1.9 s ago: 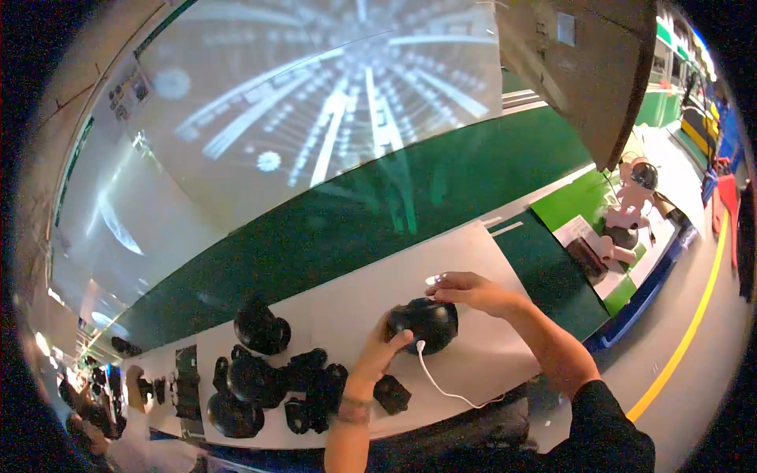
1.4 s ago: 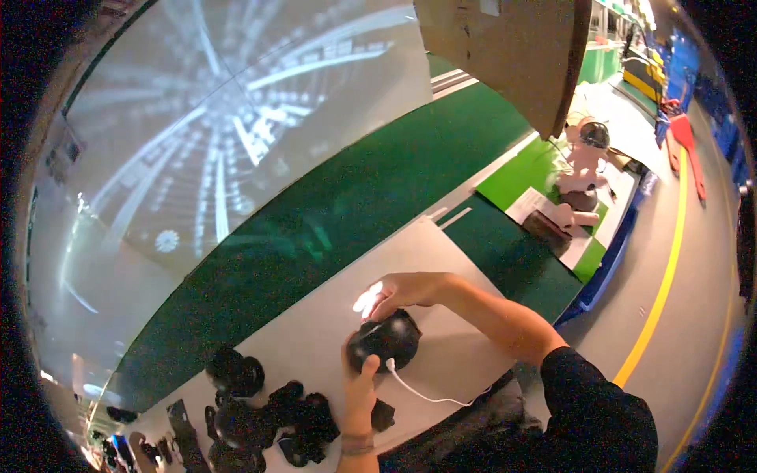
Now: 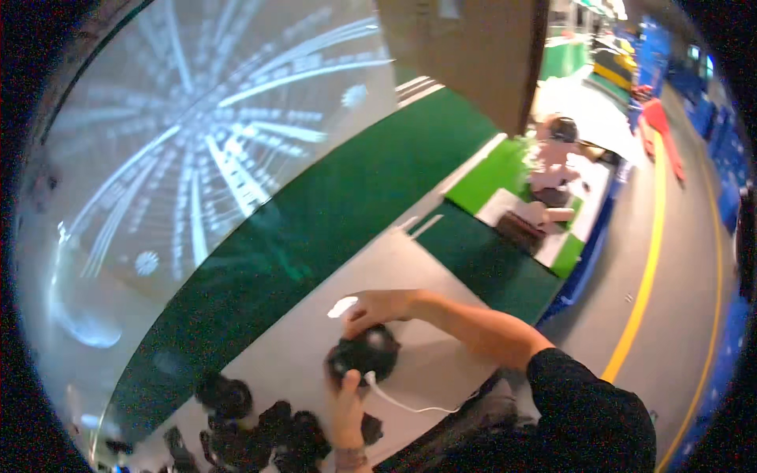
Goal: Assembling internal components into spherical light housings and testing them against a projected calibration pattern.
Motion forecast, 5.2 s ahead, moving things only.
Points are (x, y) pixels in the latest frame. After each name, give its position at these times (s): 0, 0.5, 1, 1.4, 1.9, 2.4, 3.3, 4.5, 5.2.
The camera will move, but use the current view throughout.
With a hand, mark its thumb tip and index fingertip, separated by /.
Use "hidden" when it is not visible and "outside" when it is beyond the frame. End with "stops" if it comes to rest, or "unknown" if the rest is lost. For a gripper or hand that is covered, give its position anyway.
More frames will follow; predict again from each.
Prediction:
black spherical projector with white cable: (364, 357) (359, 349) (352, 366) (353, 373) (353, 376) (354, 371) (355, 374) (353, 371) (356, 366)
left hand: (354, 370)/(339, 351) (345, 362)/(337, 344) (332, 377)/(333, 366) (332, 385)/(334, 371) (330, 387)/(325, 368) (331, 385)/(323, 363) (332, 387)/(320, 367) (331, 380)/(317, 362) (328, 377)/(328, 366)
right hand: (354, 333)/(337, 318) (348, 331)/(339, 328) (335, 343)/(331, 347) (332, 341)/(321, 336) (329, 346)/(324, 350) (334, 346)/(329, 350) (338, 344)/(326, 347) (334, 338)/(321, 339) (333, 335)/(326, 336)

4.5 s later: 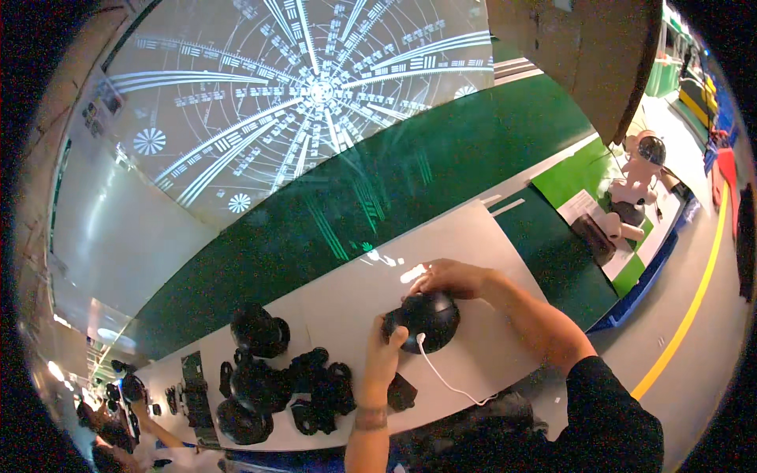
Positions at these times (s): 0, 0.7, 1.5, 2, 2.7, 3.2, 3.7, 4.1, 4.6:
black spherical projector with white cable: (423, 322) (428, 318) (422, 315) (422, 317) (427, 322) (427, 322) (427, 322) (427, 322) (438, 337)
left hand: (401, 326)/(393, 310) (401, 321)/(403, 315) (396, 320)/(396, 306) (395, 321)/(395, 306) (367, 319)/(366, 306) (365, 318)/(361, 308) (367, 318)/(362, 308) (381, 324)/(376, 309) (443, 372)/(412, 317)
right hand: (417, 289)/(405, 289) (416, 287)/(408, 288) (417, 286)/(408, 286) (414, 286)/(400, 286) (451, 253)/(447, 251) (456, 249)/(454, 250) unknown

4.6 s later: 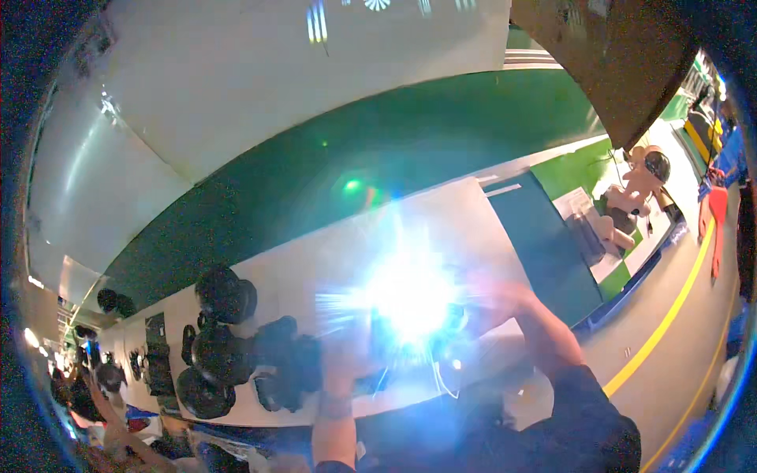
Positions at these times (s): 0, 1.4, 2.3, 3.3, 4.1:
left hand: (418, 357)/(390, 292) (420, 371)/(392, 295) (419, 368)/(395, 296) (413, 371)/(402, 293) (405, 375)/(409, 296)
right hand: (449, 350)/(408, 287) (451, 360)/(406, 313) (448, 363)/(406, 290) (451, 361)/(410, 320) (450, 364)/(409, 328)

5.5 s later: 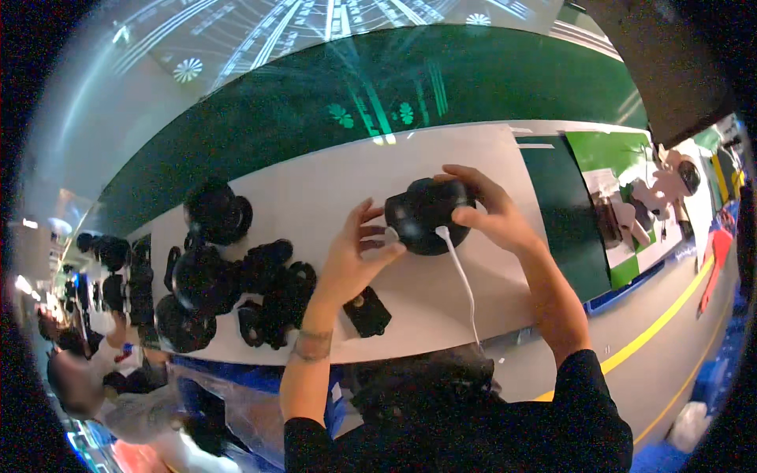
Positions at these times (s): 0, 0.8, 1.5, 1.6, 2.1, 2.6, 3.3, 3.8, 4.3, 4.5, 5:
black spherical projector with white cable: (429, 216) (433, 215) (441, 207) (444, 200) (437, 204) (439, 217) (426, 223) (419, 218) stops
flat black slide holder: (367, 312) (367, 312) (367, 312) (367, 312) (367, 312) (372, 295) hidden hidden hidden hidden hidden
white test slide with round dark film: hidden (399, 235) (376, 229) (354, 227) (358, 221) stops
left hand: (397, 247)/(373, 213) (383, 306)/(338, 278) (351, 243)/(353, 250) (334, 245)/(338, 249) (379, 319)/(327, 287) (373, 317)/(356, 276) (413, 248)/(378, 200) (426, 258)/(381, 192) stops
right hand: (453, 220)/(447, 169) (461, 211)/(450, 162) (460, 230)/(456, 162) (461, 220)/(458, 155) (455, 226)/(452, 159) (465, 245)/(446, 170) (439, 251)/(440, 179) (437, 248)/(441, 175) (421, 188)/(412, 176) (423, 190)/(410, 174) (422, 191)/(407, 172)

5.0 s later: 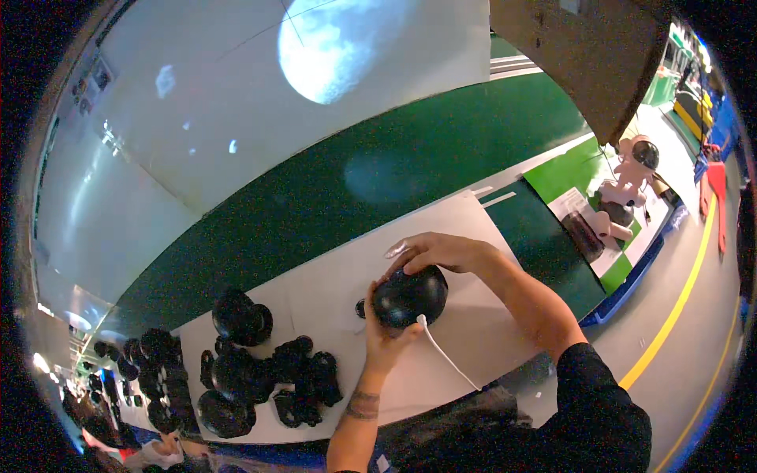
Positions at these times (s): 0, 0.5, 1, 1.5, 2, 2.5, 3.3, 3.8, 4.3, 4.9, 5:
right hand: (404, 273)/(390, 259) (400, 271)/(389, 261) (404, 267)/(392, 260) (403, 271)/(392, 259) (402, 267)/(391, 257) (403, 263)/(395, 254) (404, 268)/(392, 258) (404, 267)/(394, 257) (402, 266)/(396, 258) (426, 245)/(431, 244) (436, 246)/(440, 245)

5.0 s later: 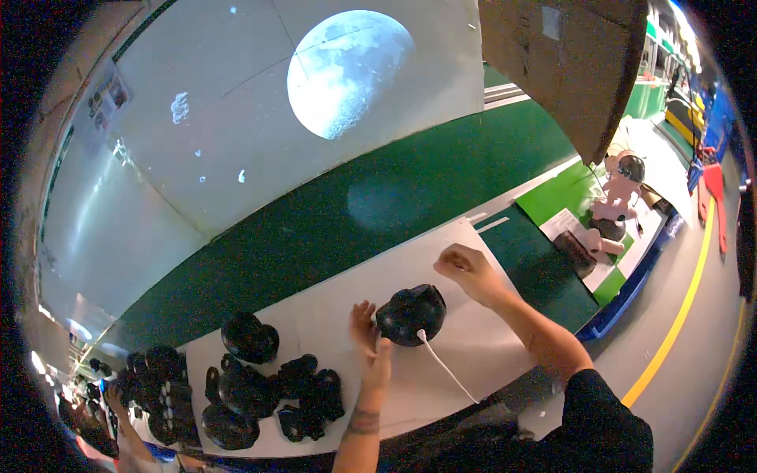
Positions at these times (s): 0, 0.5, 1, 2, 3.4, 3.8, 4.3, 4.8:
black spherical projector with white cable: (410, 315) (410, 315) (410, 315) (409, 318) (422, 328) stops
left hand: (389, 340)/(355, 305) (365, 329)/(345, 310) (366, 328)/(346, 309) (415, 347)/(371, 308) (435, 360)/(394, 313) (435, 361)/(393, 312) (444, 354)/(395, 311) (445, 348)/(405, 309)
right hand: (433, 270)/(438, 269) (446, 263)/(451, 265) (446, 264)/(451, 266) (435, 338)/(417, 308) (446, 333)/(429, 298) (446, 333)/(429, 299) (442, 336)/(429, 294) (444, 343)/(439, 339)

